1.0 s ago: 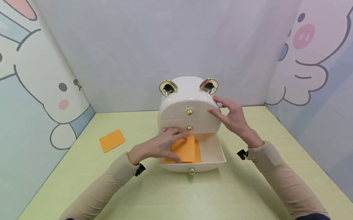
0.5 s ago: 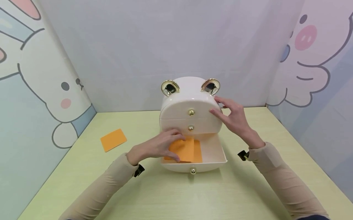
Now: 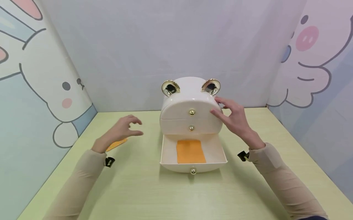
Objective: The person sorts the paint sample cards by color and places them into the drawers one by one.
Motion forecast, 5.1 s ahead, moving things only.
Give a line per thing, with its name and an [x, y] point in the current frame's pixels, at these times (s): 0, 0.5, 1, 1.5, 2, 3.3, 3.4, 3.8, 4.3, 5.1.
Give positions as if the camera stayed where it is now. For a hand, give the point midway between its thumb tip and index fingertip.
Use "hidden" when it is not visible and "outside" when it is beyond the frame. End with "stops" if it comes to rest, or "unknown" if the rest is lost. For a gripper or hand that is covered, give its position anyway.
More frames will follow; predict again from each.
orange paint sample card: [115, 142] [115, 139] [115, 139] [125, 136] [136, 138] [180, 146] [183, 147] [193, 148] [200, 149] [191, 152]
left hand: [141, 131] [116, 140] [115, 140] [126, 136] [138, 141] [180, 153] [183, 154] [193, 155] [199, 157] [202, 170]

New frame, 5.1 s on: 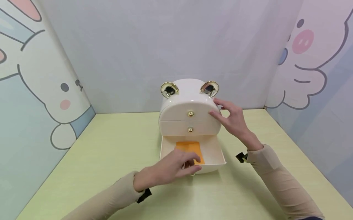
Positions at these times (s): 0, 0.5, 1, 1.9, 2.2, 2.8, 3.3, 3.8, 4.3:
orange paint sample card: [189, 152] [189, 152] [189, 152] [190, 147] [189, 144] [189, 140] [189, 137] hidden hidden
white drawer with gold knob: [192, 156] [192, 156] [192, 156] [192, 152] [192, 149] [191, 146] [190, 142] [190, 140] [190, 139]
left hand: [200, 171] [198, 187] [199, 176] [197, 168] [197, 164] [196, 157] [195, 149] [195, 146] [194, 144]

